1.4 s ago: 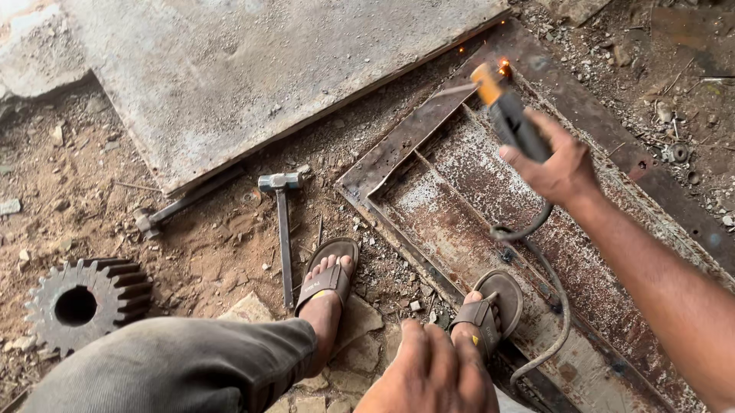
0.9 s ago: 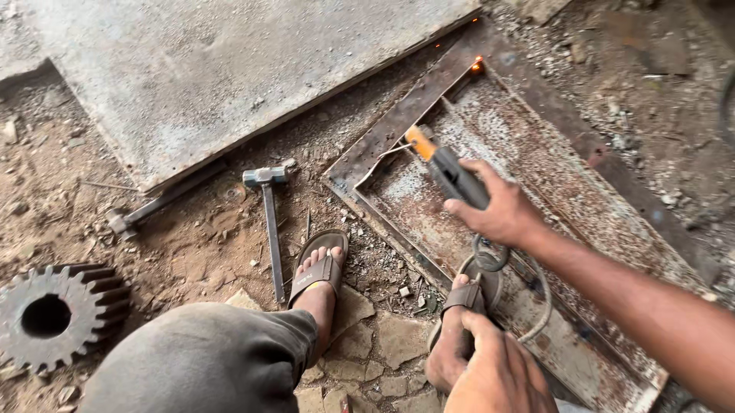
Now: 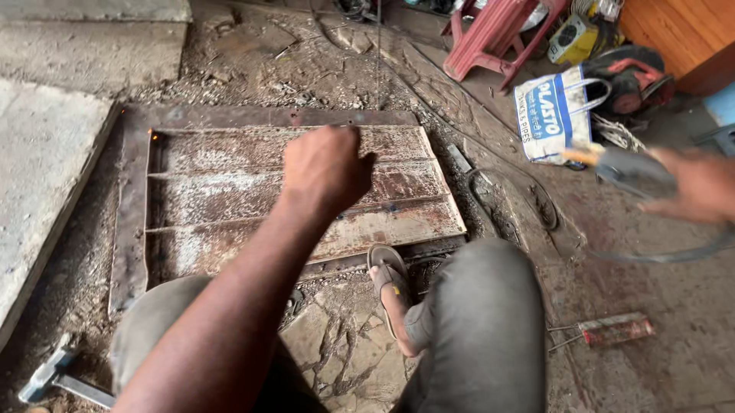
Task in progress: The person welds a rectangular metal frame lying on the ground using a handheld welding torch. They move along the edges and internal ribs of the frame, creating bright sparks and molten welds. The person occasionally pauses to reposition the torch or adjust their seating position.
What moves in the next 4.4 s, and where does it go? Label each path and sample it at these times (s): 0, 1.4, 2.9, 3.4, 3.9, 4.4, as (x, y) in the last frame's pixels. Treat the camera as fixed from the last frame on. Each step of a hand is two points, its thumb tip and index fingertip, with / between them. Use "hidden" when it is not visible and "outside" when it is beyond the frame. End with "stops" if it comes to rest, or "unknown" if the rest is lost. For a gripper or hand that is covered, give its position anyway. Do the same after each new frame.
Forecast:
black and orange welding electrode holder: (622, 169) (419, 168) stops
left hand: (376, 157)/(347, 165) (294, 212)/(284, 212) (288, 229)/(280, 229) stops
right hand: (638, 210)/(644, 149) (426, 200)/(431, 161) (426, 204)/(425, 169) stops

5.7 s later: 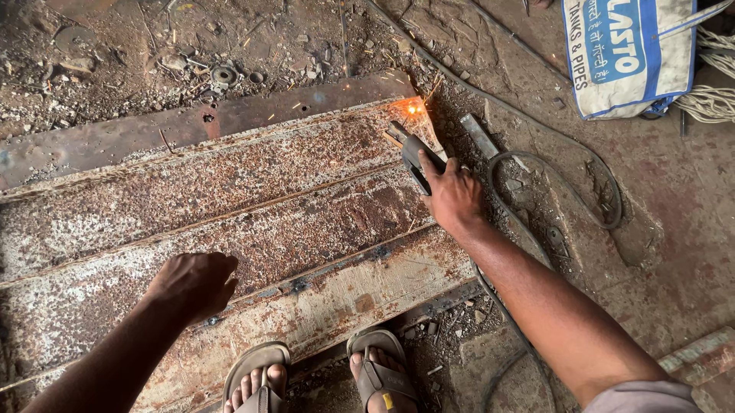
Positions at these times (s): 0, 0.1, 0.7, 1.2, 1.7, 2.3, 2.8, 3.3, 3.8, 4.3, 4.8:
black and orange welding electrode holder: (416, 151) (415, 152) (416, 151) (416, 149) (419, 149) (500, 189) (541, 283) (539, 345) (498, 334) (463, 296) (470, 302)
left hand: (234, 281)/(224, 276) (236, 281)/(227, 275) (237, 285)/(229, 278) (238, 283)/(230, 277) (240, 284)/(230, 280) (227, 297)/(213, 295) (218, 295)/(209, 288) (215, 292)/(207, 281) (315, 204)/(302, 183) outside (494, 292)/(469, 271)
right hand: (425, 199)/(426, 149) (425, 198)/(426, 149) (426, 199)/(427, 148) (426, 197)/(427, 145) (428, 196)/(429, 142) (491, 245)/(531, 212) (515, 325)/(563, 305) (510, 392)/(558, 349) (474, 362)/(490, 344) (437, 311)/(445, 302) (444, 330)/(468, 312)

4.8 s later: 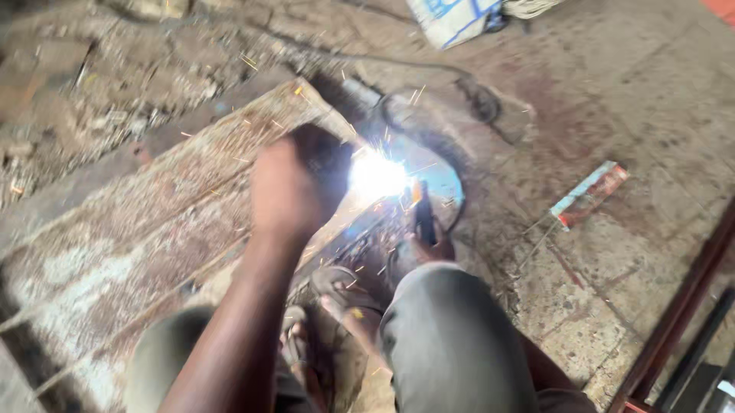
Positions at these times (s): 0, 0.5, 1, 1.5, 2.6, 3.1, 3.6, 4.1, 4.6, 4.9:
black and orange welding electrode holder: (421, 212) (426, 207) (423, 206) (423, 209) (424, 205) (422, 203) (433, 197) (431, 200) (433, 194) (477, 147)
left hand: (351, 145)/(336, 142) (357, 134)/(338, 139) (363, 143)/(342, 141) (374, 155)/(351, 139) (373, 153)/(349, 152) (372, 153)/(350, 151) (363, 155)/(348, 151) (365, 156)/(348, 151) (376, 153)/(358, 149) (373, 153)/(360, 151)
right hand: (408, 240)/(425, 222) (420, 237)/(441, 219) (416, 238)/(437, 218) (413, 238)/(436, 215) (412, 235)/(436, 208) (410, 231)/(430, 202) (419, 227)/(447, 203) (418, 231)/(445, 205) (423, 222)/(443, 195) (489, 194)/(494, 137)

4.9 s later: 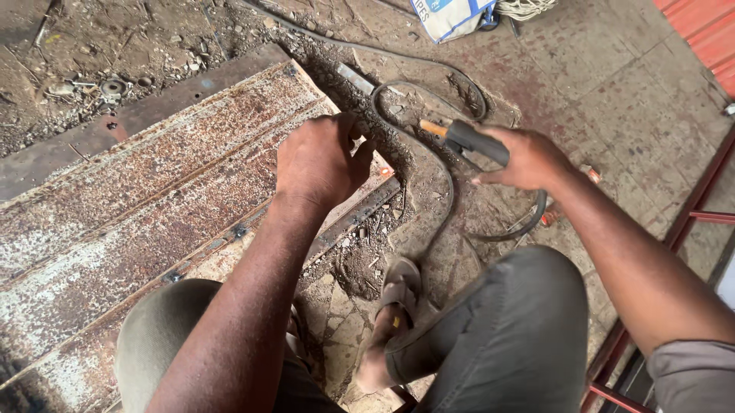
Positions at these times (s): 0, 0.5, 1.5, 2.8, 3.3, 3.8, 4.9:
black and orange welding electrode holder: (465, 138) (380, 177) (374, 191) stops
left hand: (369, 143)/(354, 140) (346, 151)/(327, 136) (339, 174)/(321, 162) (346, 176)/(323, 163) stops
right hand: (477, 185)/(481, 128) (405, 200)/(383, 172) (382, 236)/(384, 187) (389, 233)/(391, 183) stops

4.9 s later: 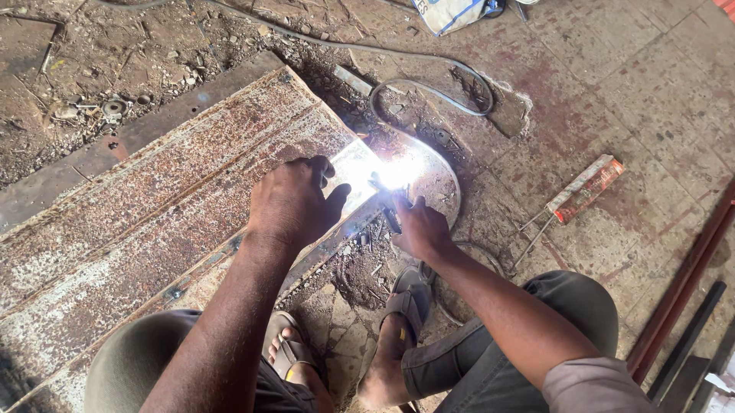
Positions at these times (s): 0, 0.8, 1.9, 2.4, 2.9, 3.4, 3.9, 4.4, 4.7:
black and orange welding electrode holder: (387, 197) (386, 196) (391, 203) (387, 196) (384, 195) (387, 199) (383, 195) (428, 168) (429, 175)
right hand: (393, 242)/(400, 190) (395, 240)/(398, 189) (396, 236)/(399, 193) (394, 241)/(400, 190) (393, 241)/(398, 189) (395, 242)/(400, 190) (394, 240)/(396, 192) (423, 184)/(439, 183) (426, 188)/(451, 179)

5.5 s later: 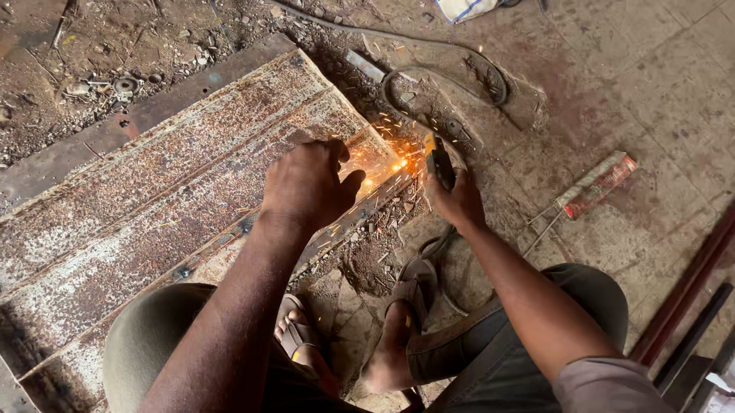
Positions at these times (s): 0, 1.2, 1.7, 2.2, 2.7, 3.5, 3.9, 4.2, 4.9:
right hand: (431, 174)/(455, 169) (425, 178)/(448, 176) (424, 181)/(445, 181) (426, 175)/(453, 164) (424, 183)/(443, 174) stops

